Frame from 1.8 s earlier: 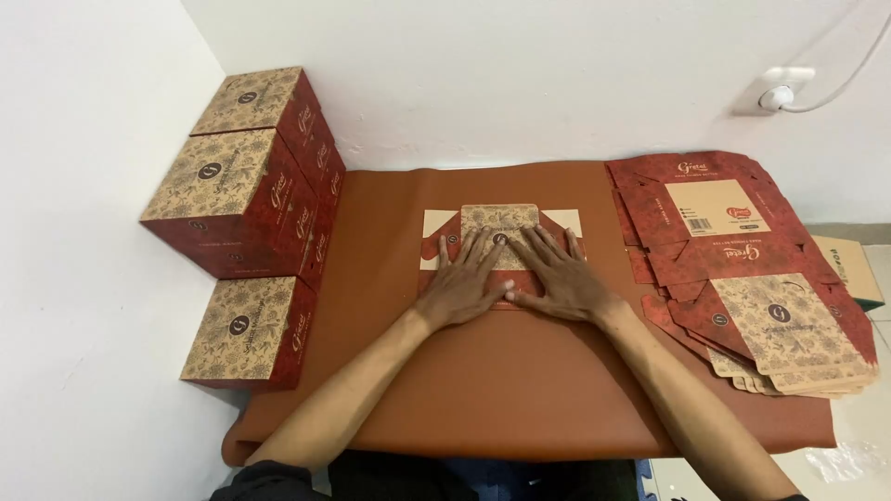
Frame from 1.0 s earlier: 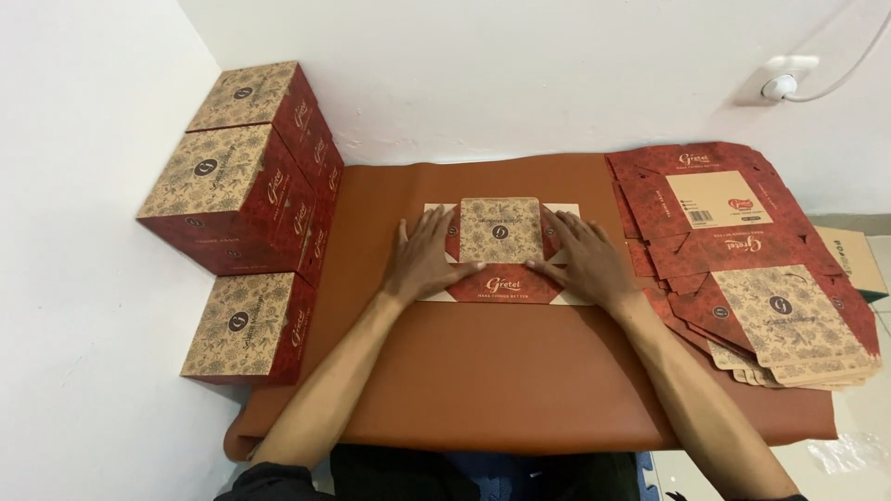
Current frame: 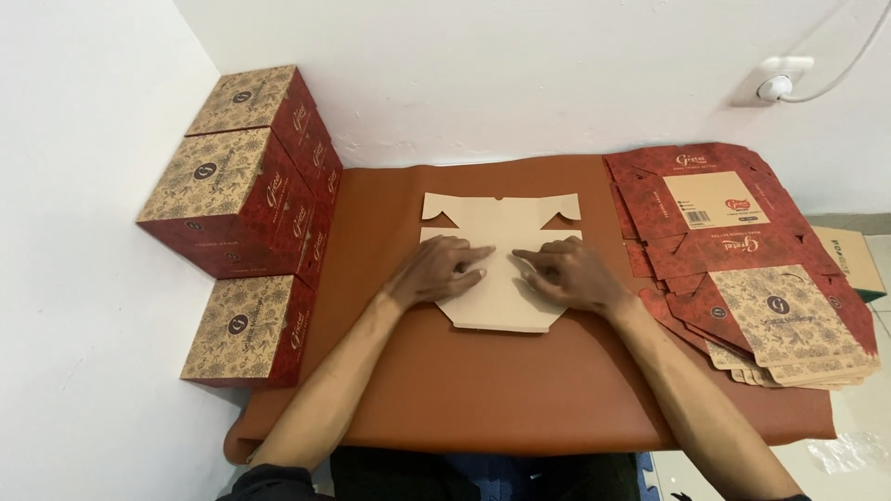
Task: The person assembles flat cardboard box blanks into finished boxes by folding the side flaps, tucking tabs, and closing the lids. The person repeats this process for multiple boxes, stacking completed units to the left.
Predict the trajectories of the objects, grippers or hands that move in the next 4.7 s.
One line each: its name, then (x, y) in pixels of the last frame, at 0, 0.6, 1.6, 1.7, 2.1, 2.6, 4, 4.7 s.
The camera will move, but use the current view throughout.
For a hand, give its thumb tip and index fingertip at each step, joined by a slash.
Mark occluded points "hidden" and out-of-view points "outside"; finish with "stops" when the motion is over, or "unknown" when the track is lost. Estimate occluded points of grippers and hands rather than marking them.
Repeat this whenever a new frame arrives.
red and tan cardboard box blank: (500, 259) (499, 258) (502, 260) (507, 262) (525, 282) (510, 314) (515, 248) (512, 247)
left hand: (480, 272)/(489, 255) (493, 272)/(496, 259) (510, 301)/(530, 265) (514, 306)/(536, 276) (507, 326)/(512, 312) (491, 335)/(496, 321) (489, 318)/(492, 251) (492, 301)/(494, 249)
right hand: (523, 275)/(518, 258) (515, 272)/(504, 258) (544, 244)/(541, 215) (548, 247)/(545, 213) (548, 244)/(546, 231) (516, 303)/(512, 267) (579, 228)/(605, 271) (539, 276)/(531, 270)

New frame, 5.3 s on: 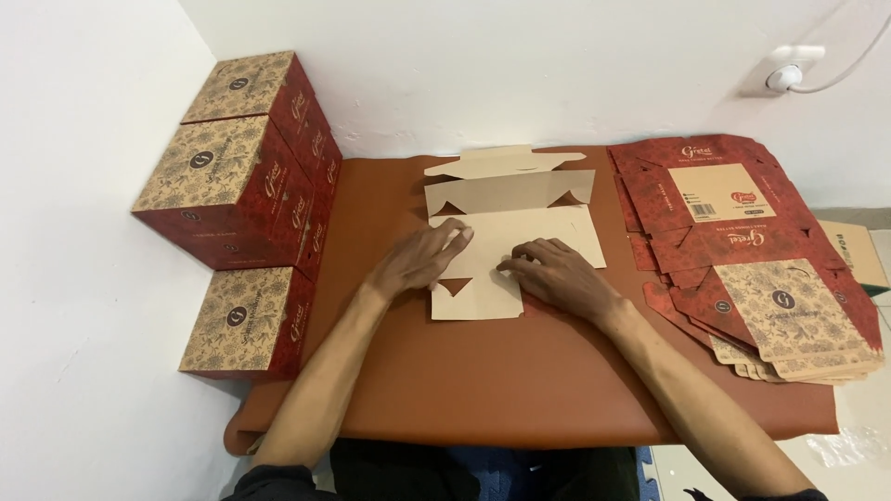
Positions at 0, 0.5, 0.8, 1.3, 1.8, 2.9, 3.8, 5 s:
left hand: (470, 232)/(466, 236) (468, 229)/(471, 230) (488, 268)/(502, 248) (474, 280)/(475, 272) (480, 319)/(480, 305) (495, 338)/(491, 287) (482, 331)/(499, 285) (482, 280)/(488, 275)
right hand: (517, 275)/(505, 267) (523, 273)/(514, 268) (515, 271)/(509, 260) (503, 291)/(503, 276) (503, 290)/(504, 275) (534, 324)/(534, 271) (548, 285)/(548, 267) (571, 265)/(571, 238)

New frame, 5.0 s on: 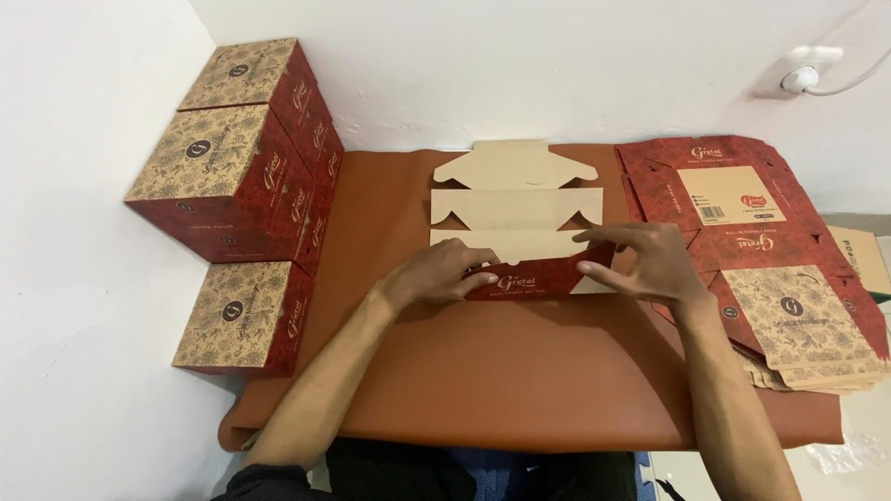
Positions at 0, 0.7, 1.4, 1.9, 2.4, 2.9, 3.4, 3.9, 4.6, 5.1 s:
left hand: (486, 279)/(492, 274) (516, 292)/(516, 243) (516, 288)/(517, 241) (517, 299)/(512, 287) (512, 318)/(530, 280) (523, 324)/(522, 252) (519, 327)/(519, 249) (524, 325)/(520, 248) (508, 269)/(512, 239) (447, 205)/(444, 214)
right hand: (578, 266)/(579, 238) (541, 271)/(540, 249) (531, 284)/(532, 232) (588, 208)/(586, 245) (582, 215)/(574, 221) (559, 242)/(548, 217) (537, 264)/(533, 251) (545, 279)/(538, 248) (535, 264)/(526, 250) (526, 274)/(523, 250)

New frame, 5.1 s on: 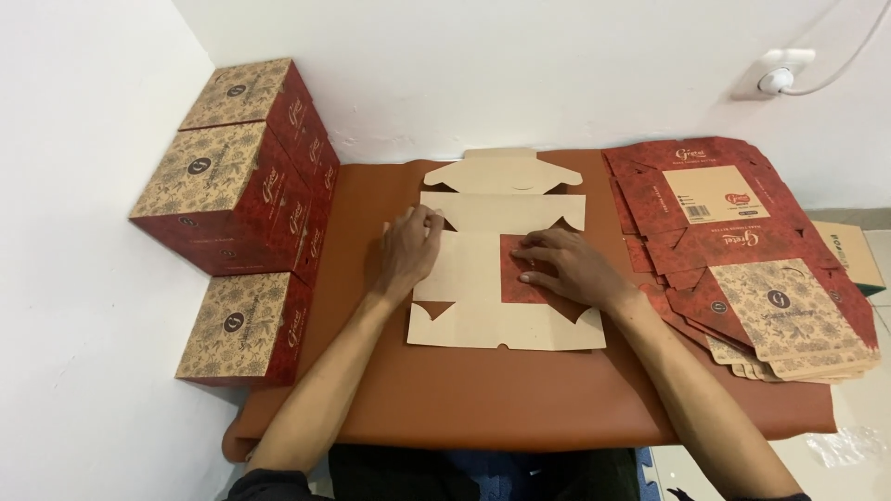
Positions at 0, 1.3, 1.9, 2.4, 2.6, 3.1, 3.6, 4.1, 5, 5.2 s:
red and tan cardboard box blank: (501, 263) (500, 265) (500, 263) (489, 264) (484, 265) (476, 255) (549, 240) (531, 234) (508, 220) (507, 220)
left hand: (440, 214)/(437, 222) (454, 270)/(455, 268) (482, 311)/(475, 251) (442, 284)/(467, 233) (432, 276)/(465, 236) (424, 252)/(446, 223) (461, 251)/(476, 211) (473, 296)/(497, 244) (474, 253)/(475, 236) (475, 254)/(478, 236)
right hand: (520, 278)/(516, 255) (522, 274)/(502, 267) (525, 268)/(509, 250) (565, 216)/(579, 190) (577, 208)/(571, 193) (579, 215)/(575, 189) (616, 210)/(614, 194) (572, 251)/(564, 235) (531, 246)/(527, 236) (530, 247)/(523, 238)

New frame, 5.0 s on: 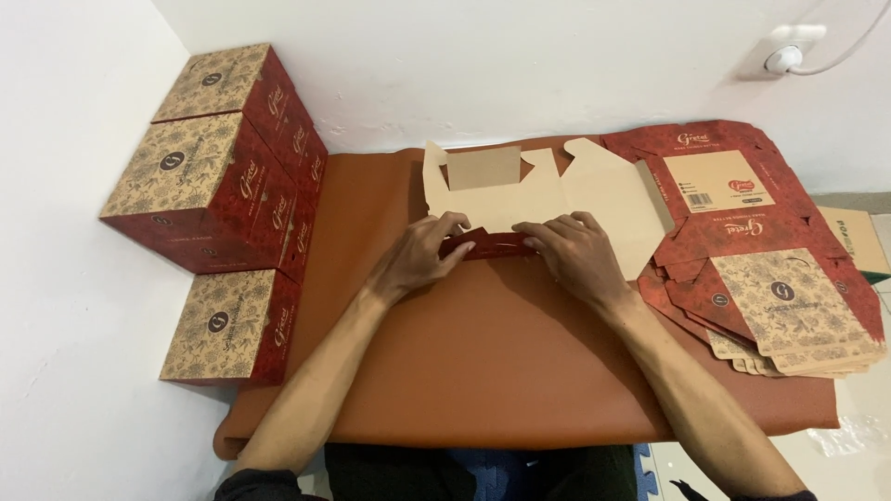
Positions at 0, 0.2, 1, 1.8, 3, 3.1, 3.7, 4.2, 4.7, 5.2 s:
red and tan cardboard box blank: (501, 212) (500, 212) (507, 220) (500, 219) (488, 209) (486, 208) (487, 207) (488, 208) (482, 210) (486, 217)
left hand: (466, 247)/(466, 229) (467, 248)/(469, 230) (467, 248)/(477, 230) (473, 247)/(478, 237) (472, 242)/(469, 233) (468, 244)/(466, 232) (478, 258)/(483, 228) (483, 260)/(487, 230) (480, 258)/(487, 229) (468, 240)/(474, 221)
right hand: (526, 239)/(521, 228) (524, 240)/(517, 230) (511, 257)/(503, 240) (512, 253)/(505, 241) (551, 302)/(554, 241) (564, 306)/(555, 245) (523, 239)/(524, 230) (515, 242)/(509, 232) (498, 250)/(504, 227) (508, 242)/(518, 242)

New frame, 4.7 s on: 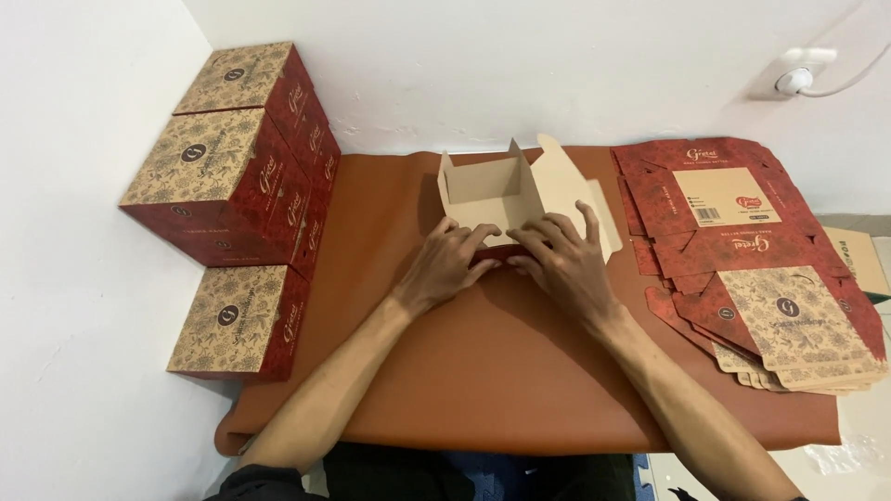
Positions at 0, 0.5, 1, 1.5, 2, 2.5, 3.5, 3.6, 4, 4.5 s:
red and tan cardboard box blank: (494, 216) (498, 223) (511, 229) (496, 223) (503, 222) (507, 224) (518, 214) (523, 211) (519, 213) (505, 216)
left hand: (489, 263)/(498, 235) (481, 245)/(487, 226) (442, 250)/(480, 231) (474, 252)/(467, 243) (486, 265)/(479, 254) (485, 266)/(481, 254) (462, 230)/(471, 239) (452, 232)/(467, 243) (480, 257)/(479, 249) (491, 245)/(490, 232)
right hand: (508, 256)/(516, 233) (520, 248)/(528, 249) (585, 212)/(577, 191) (498, 289)/(508, 275) (515, 258)/(528, 262) (514, 263)/(526, 263) (533, 249)/(544, 236) (540, 248)/(555, 235) (538, 259)/(551, 242) (521, 260)/(526, 236)

